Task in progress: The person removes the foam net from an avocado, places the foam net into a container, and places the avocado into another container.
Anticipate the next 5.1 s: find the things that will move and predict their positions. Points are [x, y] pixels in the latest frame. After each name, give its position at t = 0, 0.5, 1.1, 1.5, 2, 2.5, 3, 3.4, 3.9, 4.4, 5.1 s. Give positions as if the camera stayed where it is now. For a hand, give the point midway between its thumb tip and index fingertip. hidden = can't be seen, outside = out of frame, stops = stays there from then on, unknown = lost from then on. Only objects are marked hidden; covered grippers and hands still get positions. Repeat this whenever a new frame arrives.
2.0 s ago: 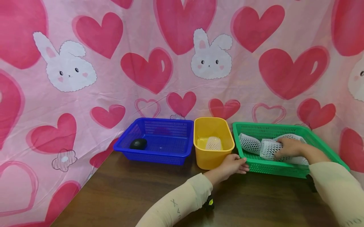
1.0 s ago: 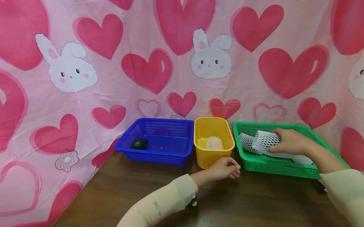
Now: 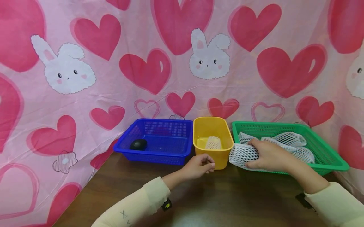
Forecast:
white foam net sleeve: [244, 156] [232, 164] [218, 175] [211, 180] [207, 184] [206, 184] [208, 184] [212, 184] stops
dark green avocado: [249, 156] [236, 164] [222, 175] [214, 181] [211, 184] [211, 184] [212, 184] [214, 185] stops
left hand: [215, 167] [208, 168] [200, 172] [199, 176] [198, 179] [199, 182] [201, 183] [201, 179] [203, 179] [206, 183] [210, 187]
right hand: [247, 157] [234, 166] [220, 177] [214, 183] [209, 187] [209, 188] [210, 189] [215, 189] stops

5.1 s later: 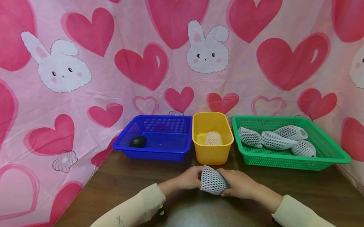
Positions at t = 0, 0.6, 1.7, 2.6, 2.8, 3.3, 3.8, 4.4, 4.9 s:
white foam net sleeve: [214, 181] [213, 181] [214, 180] [218, 179] [220, 177] [224, 175] [227, 171] [230, 162] [225, 148]
dark green avocado: [214, 182] [213, 181] [208, 178] [202, 175] [201, 174] [199, 173] [197, 172] [196, 171] [194, 171]
left hand: [210, 183] [208, 183] [204, 179] [201, 176] [200, 175] [198, 174] [196, 173] [194, 172] [193, 172]
right hand: [218, 186] [220, 187] [222, 186] [228, 184] [230, 183] [235, 181] [238, 176] [241, 168] [237, 156]

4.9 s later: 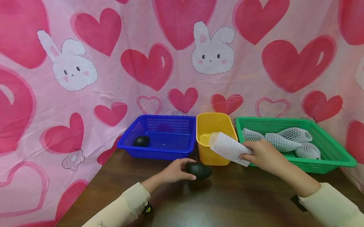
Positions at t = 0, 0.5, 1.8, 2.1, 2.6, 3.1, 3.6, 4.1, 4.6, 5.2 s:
white foam net sleeve: [230, 149] [224, 132] [211, 122] [209, 125] [209, 128] [208, 131] [205, 132] stops
dark green avocado: [198, 171] [198, 171] [196, 170] [197, 170] [197, 170] [196, 171] [195, 171] [194, 170] [192, 166] [188, 158]
left hand: [197, 172] [196, 172] [195, 171] [195, 170] [195, 172] [194, 172] [193, 172] [192, 170] [190, 167] [185, 159]
right hand: [241, 157] [233, 140] [216, 129] [213, 131] [212, 133] [209, 135] [206, 140] [206, 139] [207, 133] [210, 122]

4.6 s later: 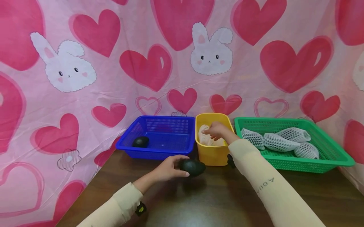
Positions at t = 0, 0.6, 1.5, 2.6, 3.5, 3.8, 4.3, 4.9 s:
dark green avocado: [192, 167] [187, 159] [166, 135] [151, 129] [154, 132] [154, 134] [156, 138] [156, 139]
left hand: [190, 168] [185, 159] [163, 136] [148, 130] [150, 133] [151, 136] [153, 139] [153, 140]
right hand: [206, 134] [209, 123] [200, 145] [188, 155] [187, 153] stops

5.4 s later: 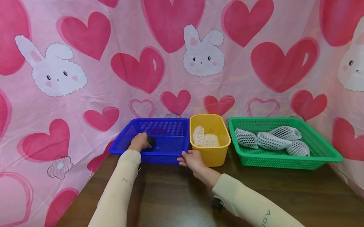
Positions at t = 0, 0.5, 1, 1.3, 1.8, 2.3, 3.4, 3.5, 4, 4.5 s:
left hand: [147, 144] [147, 144] [147, 139] [148, 136] [162, 135] [187, 140] [235, 159] [237, 159] [242, 156] [244, 153]
right hand: [182, 154] [182, 155] [186, 160] [190, 160] [207, 151] [228, 143] [249, 132] [249, 132] [248, 132] [250, 134]

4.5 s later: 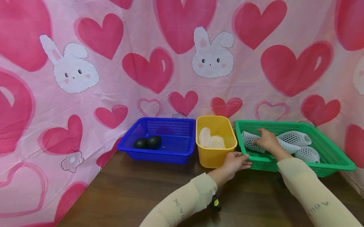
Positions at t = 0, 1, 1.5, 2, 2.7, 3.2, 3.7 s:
right hand: [257, 137] [253, 140] stops

